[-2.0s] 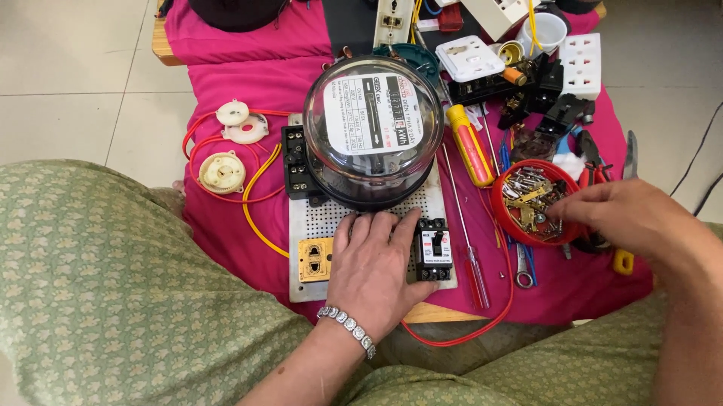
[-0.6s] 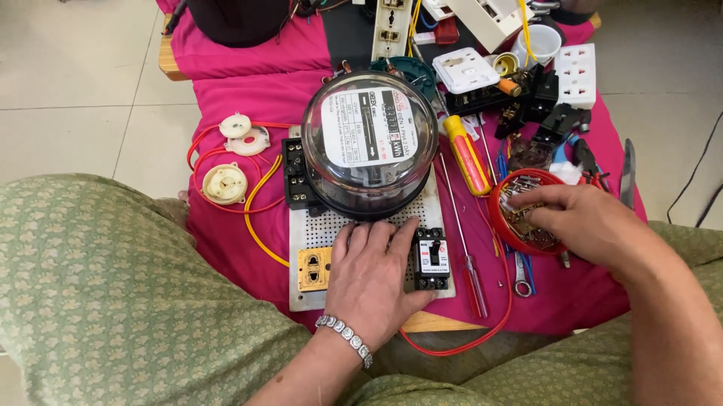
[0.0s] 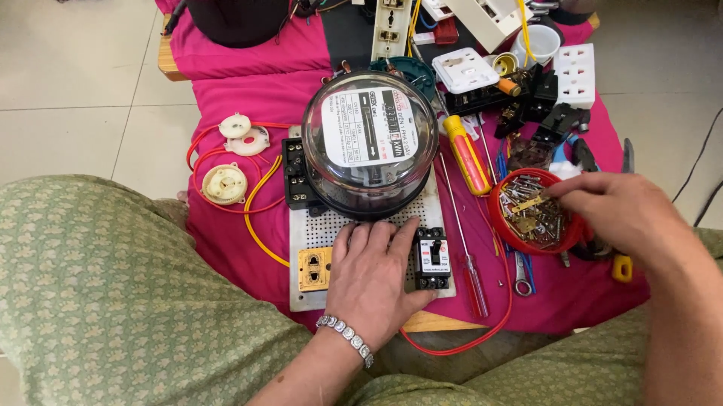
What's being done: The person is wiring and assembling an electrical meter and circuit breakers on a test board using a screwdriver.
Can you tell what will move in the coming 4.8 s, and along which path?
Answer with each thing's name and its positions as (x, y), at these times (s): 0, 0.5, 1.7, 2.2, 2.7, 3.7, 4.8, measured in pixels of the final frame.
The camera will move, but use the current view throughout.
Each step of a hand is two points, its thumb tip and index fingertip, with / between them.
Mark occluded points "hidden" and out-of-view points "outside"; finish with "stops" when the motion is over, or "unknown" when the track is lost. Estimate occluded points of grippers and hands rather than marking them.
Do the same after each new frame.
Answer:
right hand: (569, 199)/(555, 196) (590, 199)/(573, 185) (571, 211)/(581, 210) (581, 212)/(576, 207) (560, 222)/(569, 225) (550, 198)/(545, 180) (577, 225)/(575, 218)

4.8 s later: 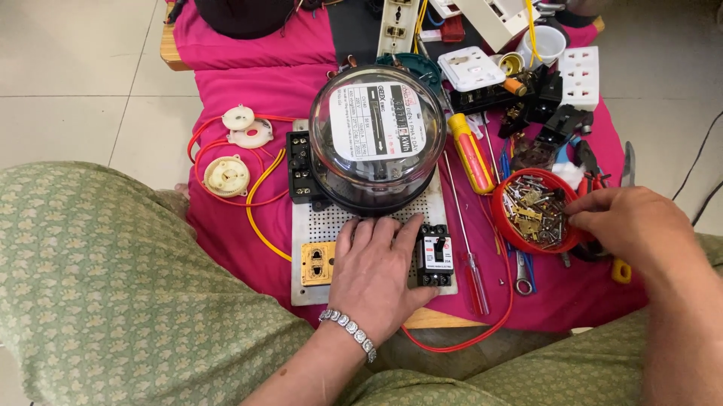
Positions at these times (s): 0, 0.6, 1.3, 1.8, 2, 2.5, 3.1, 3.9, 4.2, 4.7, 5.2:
small metal screw: hidden hidden hidden hidden hidden hidden hidden (442, 218) (437, 220) (456, 195) (446, 205)
left hand: (433, 288)/(414, 213) (435, 289)/(415, 213) (435, 288)/(415, 212) (435, 288)/(415, 213) (433, 287)/(414, 211) (435, 288)/(415, 212) (434, 289)/(416, 213) (432, 289)/(413, 216) (435, 288)/(411, 218) (448, 295)/(414, 211) (445, 289)/(414, 216)
right hand: (580, 224)/(577, 217) (558, 218)/(561, 216) (577, 215)/(578, 221) (551, 214)/(559, 216) (587, 209)/(597, 213) (571, 229)/(582, 231) (567, 227)/(579, 233) (457, 225)/(443, 218) (451, 226)/(444, 221) (472, 205)/(465, 196) (462, 217)/(460, 207)

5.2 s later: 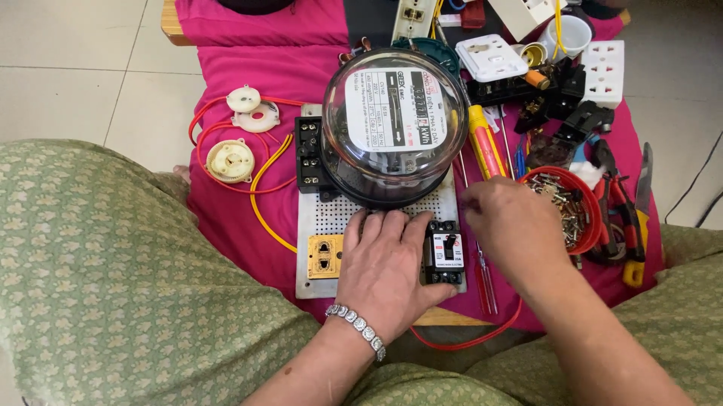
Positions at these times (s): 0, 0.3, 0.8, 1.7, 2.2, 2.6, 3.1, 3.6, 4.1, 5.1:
red-handled long screwdriver: (480, 251) (480, 251) (480, 251) (480, 251) (480, 251) (481, 251) (506, 228) (552, 145) (542, 139) (535, 143)
small metal screw: (458, 202) (452, 208) (441, 219) (438, 219) (436, 223) hidden hidden hidden hidden hidden
left hand: (452, 288)/(423, 212) (454, 290)/(422, 213) (453, 291)/(424, 215) (453, 291)/(423, 213) (454, 291)/(423, 212) (451, 291)/(439, 212) (445, 290)/(438, 213) (449, 291)/(434, 216) stops
right hand: (472, 214)/(470, 203) (476, 206)/(466, 194) (455, 225)/(446, 214) (451, 224)/(447, 220) (482, 214)/(477, 217) (479, 267)/(502, 266) (512, 227)/(475, 218) (540, 147)/(525, 141) (509, 177)/(503, 170) (484, 186)/(480, 178)

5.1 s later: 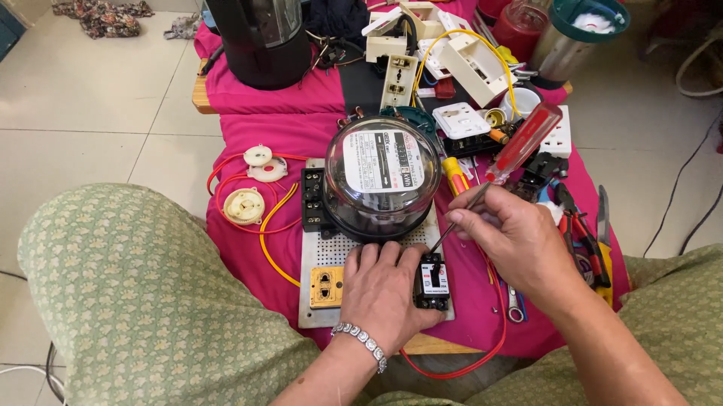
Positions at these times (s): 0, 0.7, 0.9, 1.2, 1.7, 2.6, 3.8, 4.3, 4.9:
red-handled long screwdriver: (488, 184) (458, 199) (458, 200) (459, 199) (457, 199) (468, 191) (451, 193) (466, 177) (468, 179)
left hand: (436, 315)/(420, 248) (446, 275)/(424, 247) (441, 263)/(434, 241) (437, 251)/(433, 247) (439, 257)/(434, 239) (434, 253)/(438, 249) (432, 253)/(440, 249) (437, 255)/(435, 252) (434, 255)/(430, 255)
right hand: (458, 220)/(455, 214) (435, 232)/(450, 228) (437, 232)/(450, 227) (437, 235)/(447, 227) (444, 228)/(438, 217) (449, 133)/(429, 176) (438, 161)/(401, 121) (431, 132)/(412, 136) (452, 98)/(425, 98)

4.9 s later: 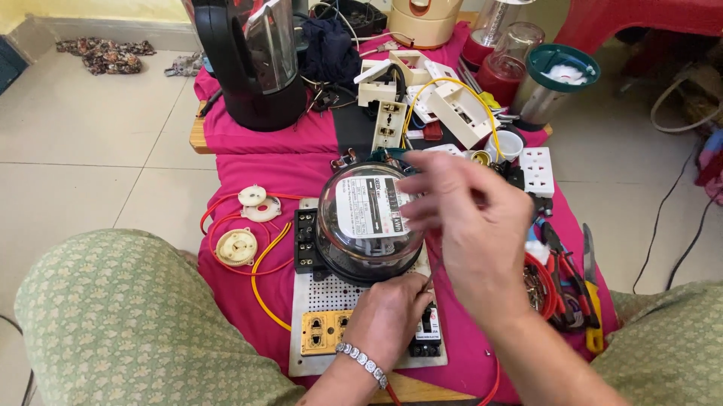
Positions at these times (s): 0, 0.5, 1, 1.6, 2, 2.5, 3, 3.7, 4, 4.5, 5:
red-handled long screwdriver: (454, 238) (442, 243) (444, 251) (435, 249) (436, 248) (452, 246) (437, 245) (433, 252) (455, 250) (431, 253) (430, 244)
right hand: (436, 162)/(411, 157) (412, 195)/(379, 209) (409, 235)/(361, 199) (399, 213)/(360, 201) (396, 237)/(369, 173) (433, 181)/(411, 214) (397, 205)/(377, 234) (391, 207)/(361, 218) (434, 184)/(408, 177) (388, 217)/(361, 244) (377, 241)/(365, 219)

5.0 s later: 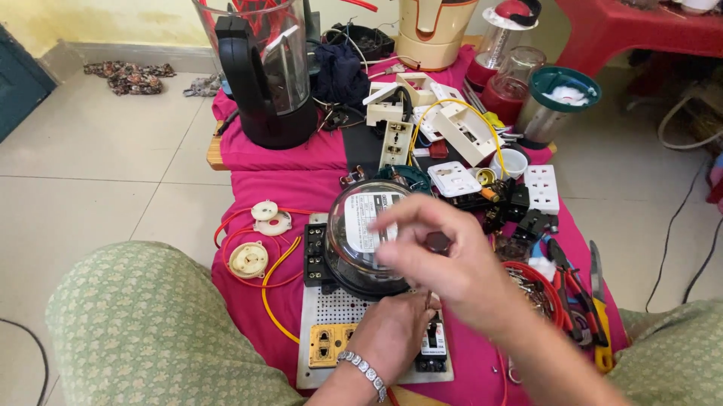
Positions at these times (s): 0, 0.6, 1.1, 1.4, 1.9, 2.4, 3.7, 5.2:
red-handled long screwdriver: (435, 259) (454, 259) (442, 266) (447, 255) (439, 266) (452, 256) (554, 285) (460, 313)
left hand: (427, 315)/(432, 311) (426, 316)/(430, 312) (425, 314)/(425, 314) (432, 314)/(428, 314) (428, 313)/(429, 319) (426, 313)/(429, 311) (406, 306)/(396, 288) (304, 275)/(301, 275)
right hand: (384, 256)/(372, 234) (429, 202)/(405, 197) (405, 238)/(378, 259) (411, 211)/(384, 232) (397, 243)/(362, 219) (428, 196)/(404, 198) (561, 236)/(543, 231) (460, 356)/(460, 329)

